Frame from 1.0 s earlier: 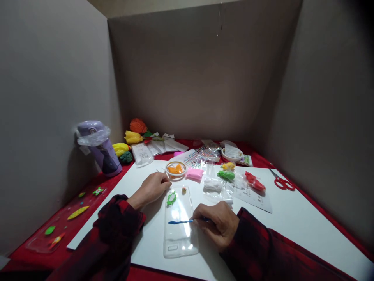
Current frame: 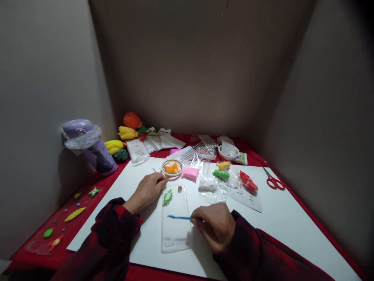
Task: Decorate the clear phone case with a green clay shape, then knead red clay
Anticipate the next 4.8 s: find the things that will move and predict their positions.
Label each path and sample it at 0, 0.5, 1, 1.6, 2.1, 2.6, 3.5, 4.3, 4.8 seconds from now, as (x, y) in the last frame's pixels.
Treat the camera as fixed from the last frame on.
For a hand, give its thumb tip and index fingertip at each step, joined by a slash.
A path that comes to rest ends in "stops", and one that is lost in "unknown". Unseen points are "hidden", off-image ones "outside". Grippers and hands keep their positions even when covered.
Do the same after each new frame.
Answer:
blue plastic sculpting tool: (182, 218) (195, 197) (196, 197) (196, 194) (198, 194) (199, 194) (198, 195) (195, 195) (194, 200)
left hand: (165, 181)/(166, 186) (159, 178)/(165, 177) (161, 181)/(165, 179) (165, 177)/(163, 184) (166, 175)/(161, 184) stops
right hand: (196, 217)/(193, 221) (202, 201)/(207, 208) (199, 202)/(201, 202) (199, 200)/(198, 195) (200, 201)/(199, 196) (200, 201)/(199, 196) (201, 201)/(200, 199) (199, 203)/(197, 197) (198, 209)/(197, 202)

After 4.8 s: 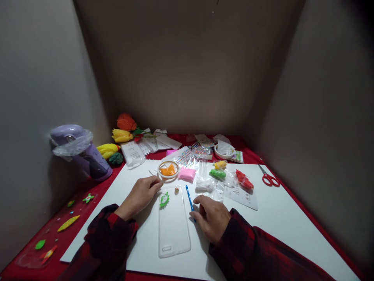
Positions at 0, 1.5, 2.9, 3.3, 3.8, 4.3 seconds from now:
left hand: (162, 183)/(158, 191) (162, 183)/(158, 191) (158, 181)/(156, 189) (159, 177)/(156, 187) (158, 178)/(161, 180) (160, 174)/(157, 186)
right hand: (195, 211)/(194, 205) (197, 209)/(197, 208) (197, 207)/(197, 206) (196, 206)/(193, 204) (231, 155)/(229, 156) (219, 174)/(220, 168)

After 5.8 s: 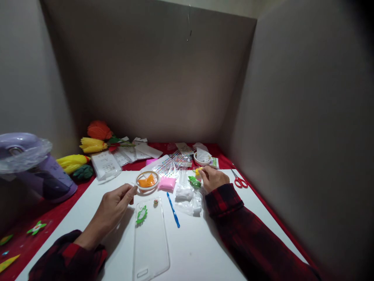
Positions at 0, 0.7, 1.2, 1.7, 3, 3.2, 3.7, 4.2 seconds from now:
red clay in clear bag: (219, 185) (219, 185) (219, 185) (219, 182) (178, 205) (171, 205) (166, 202) (169, 205)
left hand: (138, 187)/(133, 201) (132, 190)/(134, 191) (135, 190)/(134, 192) unknown
right hand: (200, 171)/(201, 173) (199, 177)/(195, 172) (223, 164)/(223, 165) (217, 179)/(221, 175) (172, 212)/(177, 197) (168, 213)/(174, 199) (174, 212)/(170, 216) (175, 213)/(172, 217)

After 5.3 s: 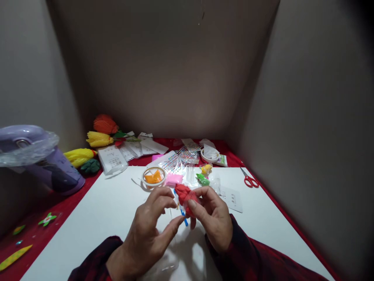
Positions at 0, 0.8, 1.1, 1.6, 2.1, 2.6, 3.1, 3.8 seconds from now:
red clay in clear bag: (186, 197) (184, 204) (182, 206) (183, 210) (178, 212) (177, 210) (175, 211) (175, 216)
left hand: (176, 212)/(178, 206) (175, 213)/(179, 212) (169, 211)/(179, 214) (173, 211)/(177, 218) (174, 215)/(180, 214) (184, 210)/(185, 207) (185, 211)/(185, 208) (184, 219)/(186, 212)
right hand: (189, 199)/(192, 200) (183, 210)/(187, 211) (183, 215)/(185, 212) (184, 217)/(183, 212) (189, 218)/(184, 225) (188, 218)/(184, 222) (188, 219)/(183, 219) (186, 227)/(183, 218)

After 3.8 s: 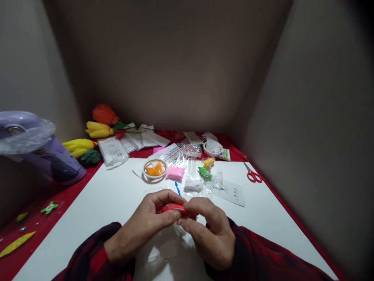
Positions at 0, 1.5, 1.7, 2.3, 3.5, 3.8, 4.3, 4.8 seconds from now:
red clay in clear bag: (175, 209) (177, 209) (180, 209) (178, 202) stops
left hand: (185, 212)/(186, 206) (185, 213)/(187, 212) (186, 211)/(192, 217) (178, 209)/(183, 196) (185, 205)/(188, 203) (184, 204)/(185, 202) (183, 201)/(184, 200) (180, 204)/(181, 207)
right hand: (186, 221)/(184, 212) (188, 211)/(182, 221) (188, 212)/(186, 218) (190, 202)/(191, 209) (191, 205)/(189, 205) (192, 205)/(187, 204) stops

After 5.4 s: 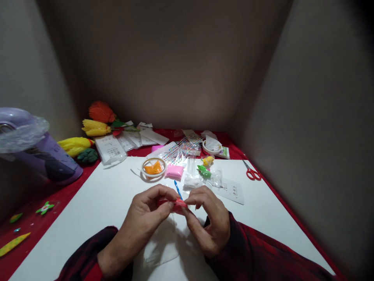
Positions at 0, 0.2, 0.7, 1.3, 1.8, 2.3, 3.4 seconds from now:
left hand: (177, 202)/(178, 204) (178, 203)/(181, 201) (180, 202)/(181, 200) (182, 202)/(183, 202) (182, 204)/(184, 206) (179, 201)/(181, 203) (184, 203)/(182, 197)
right hand: (191, 207)/(185, 207) (193, 206)/(187, 208) (185, 203)/(184, 203) (183, 203)/(184, 202) (183, 203)/(185, 201) (184, 203)/(182, 200) (187, 202)/(185, 204)

